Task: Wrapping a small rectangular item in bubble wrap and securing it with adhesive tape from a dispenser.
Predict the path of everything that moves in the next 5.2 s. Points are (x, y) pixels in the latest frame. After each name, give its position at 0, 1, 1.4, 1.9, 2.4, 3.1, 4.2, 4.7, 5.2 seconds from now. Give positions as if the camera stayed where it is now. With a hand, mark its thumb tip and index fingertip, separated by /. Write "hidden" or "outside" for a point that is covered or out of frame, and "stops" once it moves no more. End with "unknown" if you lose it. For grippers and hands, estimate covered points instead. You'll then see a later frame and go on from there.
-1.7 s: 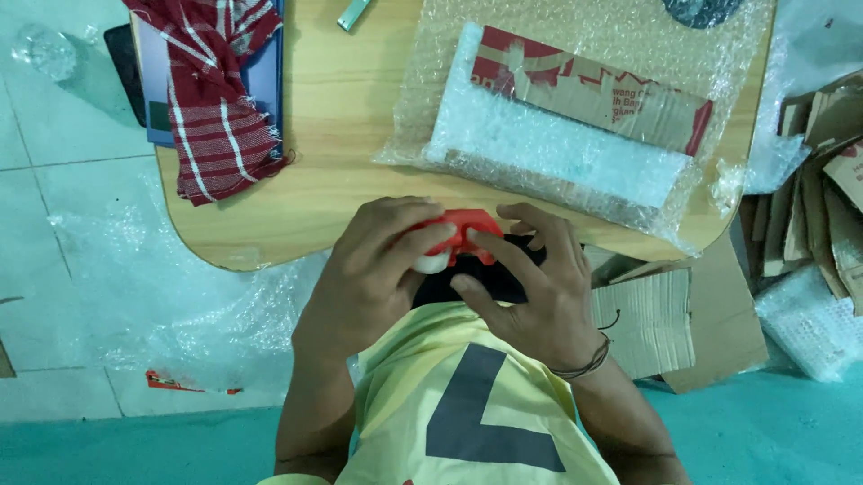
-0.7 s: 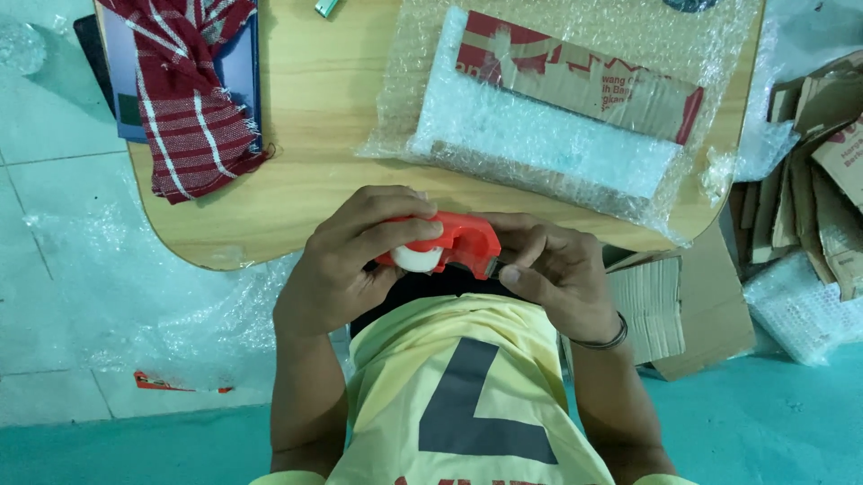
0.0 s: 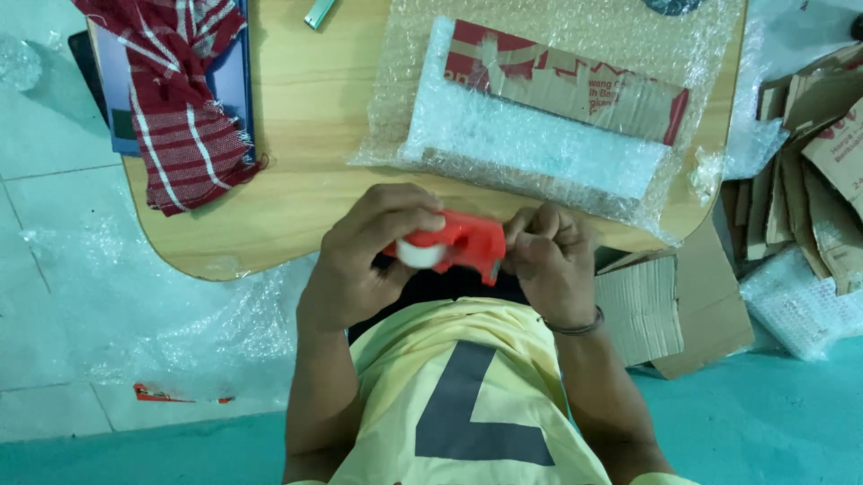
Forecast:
red tape dispenser: (449, 242) (371, 197) stops
left hand: (444, 247)/(443, 219) (433, 251)/(390, 201) (555, 256)/(575, 234) (592, 214)/(622, 170) (598, 192)/(634, 169) (590, 163)/(614, 138) (610, 157)/(612, 137) (624, 159)/(613, 155) (452, 216)/(425, 201)
right hand: (522, 239)/(550, 255) (536, 268)/(629, 210) (545, 274)/(631, 252) (586, 220)/(607, 185) (593, 208)/(601, 197) (596, 179)/(606, 162) (627, 196)/(643, 164) (664, 198)/(685, 183) (689, 212)/(713, 203)

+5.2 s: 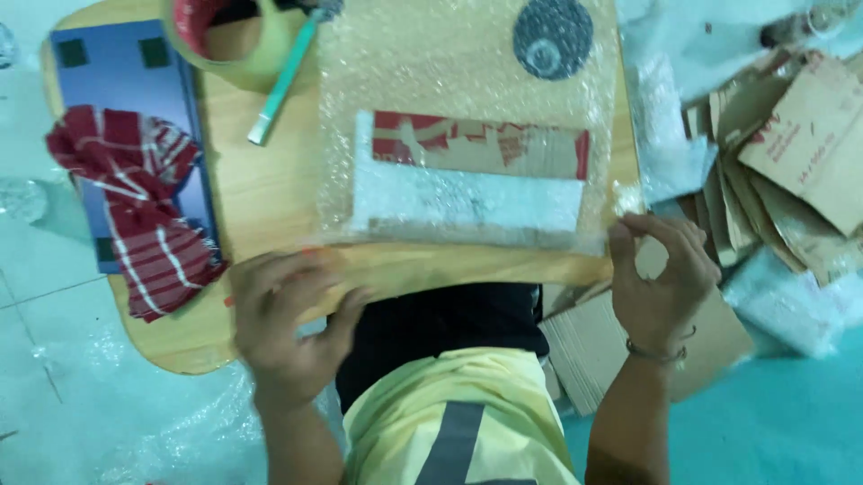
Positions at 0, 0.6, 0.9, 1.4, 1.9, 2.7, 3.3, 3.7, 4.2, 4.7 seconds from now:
red tape dispenser: (286, 273) (278, 311) (323, 312) (344, 310) (361, 309) (325, 316) (247, 308) (208, 309) stops
bubble wrap sheet: (467, 108) (467, 108) (467, 108) (467, 108) (467, 108) (467, 108) (467, 108) (467, 108) (467, 108) (446, 114)
left hand: (370, 282)/(336, 277) (283, 353)/(244, 313) (322, 345)/(326, 304) (347, 335)/(352, 300) (349, 331)/(358, 303) (340, 336)/(333, 298) (260, 337)/(218, 290) (342, 344)/(306, 320) (423, 275)/(400, 224) (416, 252)/(407, 228)
right hand: (615, 231)/(630, 222) (394, 312)/(386, 301) (349, 342)/(359, 301) (387, 347)/(405, 330) (404, 344)/(414, 341) (400, 360)/(389, 317) (488, 272)/(505, 262) (480, 290)/(509, 258) (484, 279)/(506, 232) (493, 282)/(503, 255)

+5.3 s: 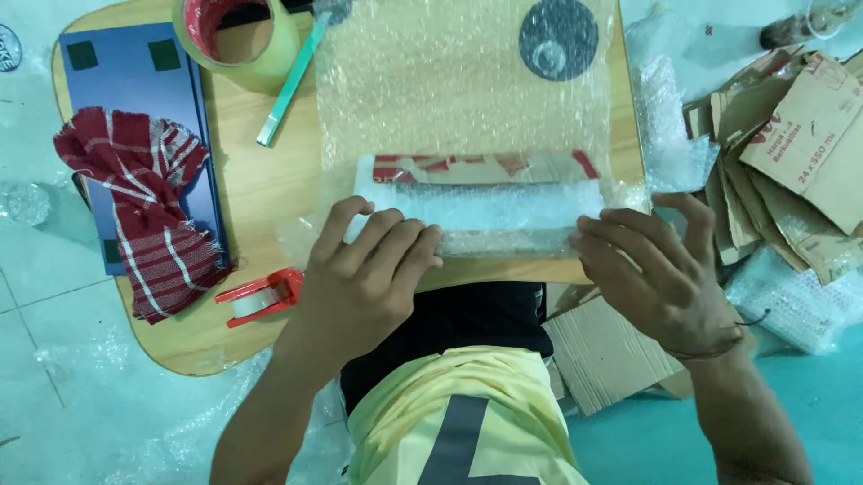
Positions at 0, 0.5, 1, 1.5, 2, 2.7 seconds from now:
rectangular cardboard and foam package: (479, 202) (469, 118) (471, 152) (472, 149) (466, 154) (454, 181)
bubble wrap sheet: (467, 128) (469, 95) (468, 124) (469, 131) (467, 146) (456, 174)
left hand: (433, 244)/(431, 225) (396, 62)/(413, 52) (389, 91)/(394, 2) (393, 89)/(403, 65) (385, 124)/(396, 114) (403, 200)/(411, 172)
right hand: (580, 249)/(573, 239) (581, 72)/(575, 40) (540, 94)/outside (540, 89)/outside (561, 90)/(554, 75) (520, 159)/(546, 106)

